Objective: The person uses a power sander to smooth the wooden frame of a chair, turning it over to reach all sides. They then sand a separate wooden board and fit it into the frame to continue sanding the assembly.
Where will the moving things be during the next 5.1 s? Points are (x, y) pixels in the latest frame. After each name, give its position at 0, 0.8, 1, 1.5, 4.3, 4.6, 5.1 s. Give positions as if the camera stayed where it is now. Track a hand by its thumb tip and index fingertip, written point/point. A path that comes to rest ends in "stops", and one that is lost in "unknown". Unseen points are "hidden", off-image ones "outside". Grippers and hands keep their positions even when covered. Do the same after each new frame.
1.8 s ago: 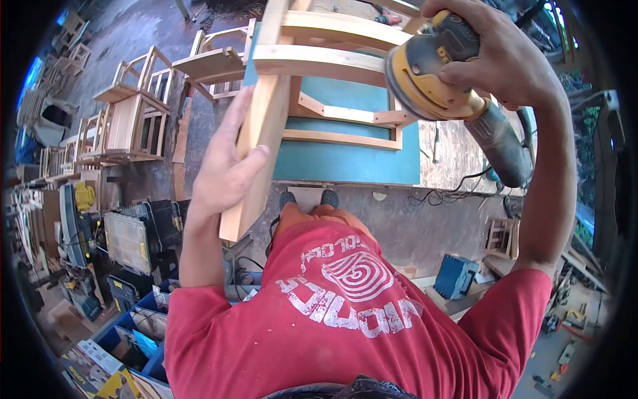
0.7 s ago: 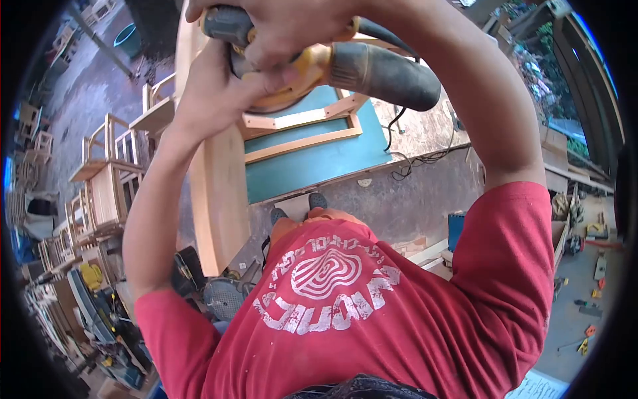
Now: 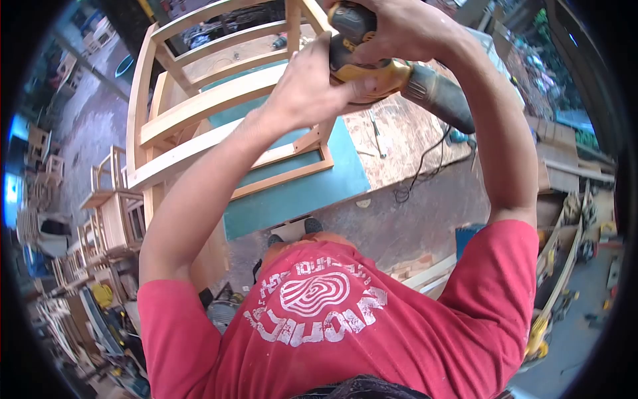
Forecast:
yellow and black orbital sander: (374, 68) outside outside outside (121, 79) (83, 132) (131, 41)
wooden chair frame: (224, 110) (224, 110) (232, 103) (238, 110) (221, 119) (226, 116) (205, 114)
left hand: (381, 89)/(353, 50) (151, 187)/(119, 177) (169, 215)/(139, 207) (161, 219)/(147, 195) (157, 215)/(146, 190) (159, 220)/(146, 191) (156, 215)/(145, 181)
right hand: (363, 56)/(339, 7) outside outside outside (107, 78)/(90, 77) (73, 125)/(71, 138) (116, 49)/(109, 55)

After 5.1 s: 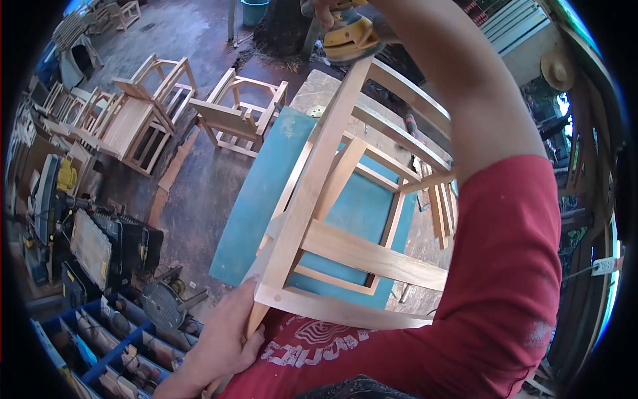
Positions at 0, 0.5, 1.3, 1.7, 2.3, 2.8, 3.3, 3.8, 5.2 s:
yellow and black orbital sander: (351, 35) (350, 88) (406, 51) (433, 64) (414, 55) (481, 119) (492, 133) (474, 123) (491, 164)
wooden chair frame: (344, 214) (351, 237) (365, 221) (377, 225) (371, 221) (385, 235) (384, 237) (392, 235) (388, 244)
left hand: (260, 331)/(264, 282) (256, 332)/(259, 287) (264, 332)/(266, 292) (264, 329)/(265, 291) (265, 330)/(267, 290) (274, 331)/(268, 289) (264, 333)/(263, 288) (264, 334)/(268, 292) (266, 339)/(262, 285)
right hand: (334, 23)/(308, 8) (350, 69)/(321, 14) (406, 32)/(402, 1) (443, 41)/(434, 22) (419, 37)/(405, 29) (483, 103)/(477, 99) (494, 116)/(486, 106) (478, 130)/(484, 95) (489, 190)/(476, 184)

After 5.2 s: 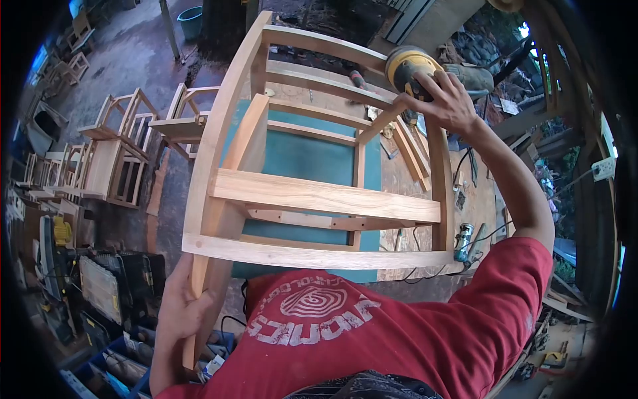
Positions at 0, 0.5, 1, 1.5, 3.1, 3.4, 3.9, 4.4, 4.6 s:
yellow and black orbital sander: (415, 73) (380, 47) (345, 30) (418, 57) (440, 85) (455, 112) (433, 110) (462, 187) (471, 211)
wooden chair frame: (314, 180) (319, 175) (314, 179) (315, 178) (331, 188) (328, 190) (329, 193) (331, 205) (334, 197)
right hand: (426, 102)/(403, 97) (392, 54)/(377, 17) (342, 21)/outside (422, 47)/(419, 20) (446, 73)/(439, 41) (455, 99)/(441, 64) (415, 96)/(409, 84) (455, 172)/(437, 147) (463, 201)/(447, 177)

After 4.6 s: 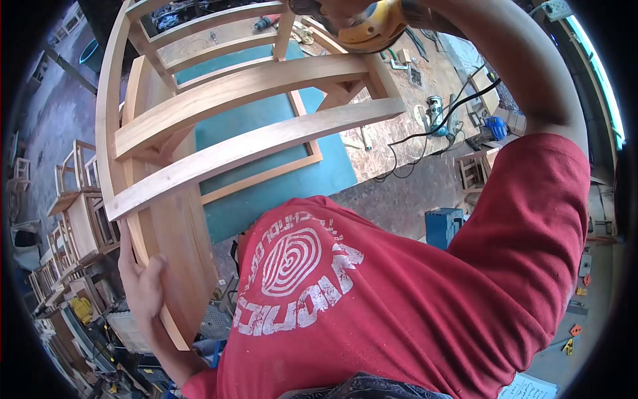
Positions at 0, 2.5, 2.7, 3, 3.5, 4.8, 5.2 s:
yellow and black orbital sander: (371, 22) hidden hidden (413, 59) (443, 69) hidden (411, 76)
wooden chair frame: (234, 100) hidden hidden (266, 94) (316, 81) hidden (314, 87)

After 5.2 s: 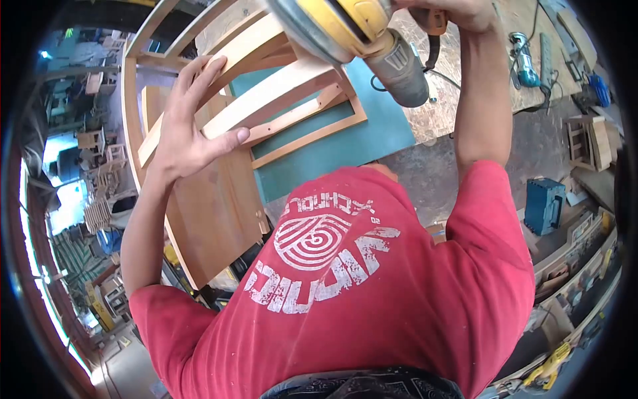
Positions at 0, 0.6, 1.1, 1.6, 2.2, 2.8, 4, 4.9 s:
yellow and black orbital sander: (344, 25) (395, 59) (297, 142) (194, 201) (150, 220) (130, 235) (196, 199) (408, 97)
wooden chair frame: (234, 95) (219, 87) (188, 135) (174, 161) (164, 176) (158, 156) (177, 160) (240, 101)
left hand: (246, 135)/(225, 58) (236, 110)/(215, 47) (157, 114)/(197, 100) (122, 107)/(185, 135) (108, 110)/(166, 160) (104, 123)/(161, 158) (127, 114)/(206, 124) (263, 130)/(256, 76)
right hand: outside (427, 66)/(428, 3) (332, 167)/(281, 167) (230, 217)/(181, 224) (187, 236)/(146, 237) (151, 247)/(136, 250) (228, 208)/(179, 217) (424, 106)/(437, 54)

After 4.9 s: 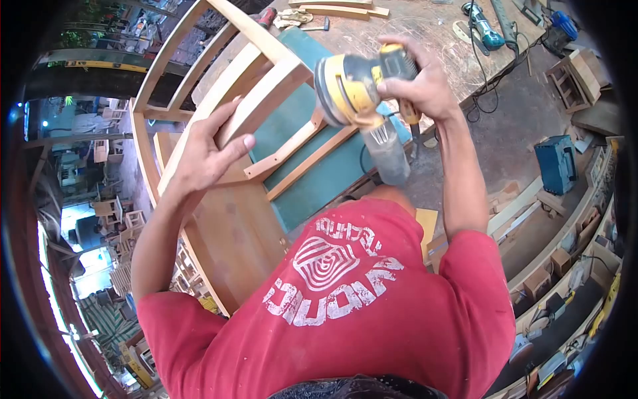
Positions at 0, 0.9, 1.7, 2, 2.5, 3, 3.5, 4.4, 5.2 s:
yellow and black orbital sander: (367, 88) (361, 83) (337, 78) (356, 98) (366, 89) (292, 135) (308, 121) (301, 113) (232, 163)
wooden chair frame: (234, 125) (251, 105) (240, 102) (241, 110) (221, 131) (210, 156) (210, 155) (210, 152) (185, 202)
left hand: (255, 141)/(243, 105) (245, 127)/(236, 107) (251, 132)/(235, 105) (252, 134)/(237, 109) (231, 131)/(237, 102) (199, 124)/(242, 106) (207, 135)/(242, 106) (205, 129)/(241, 102) (115, 203)/(126, 169)
right hand: (382, 89)/(378, 44) (391, 70)/(370, 41) (361, 60)/(338, 43) (388, 84)/(361, 55) (391, 110)/(415, 57) (300, 169)/(309, 159) (315, 157)/(335, 135) (310, 147)/(327, 125) (257, 182)/(234, 189)

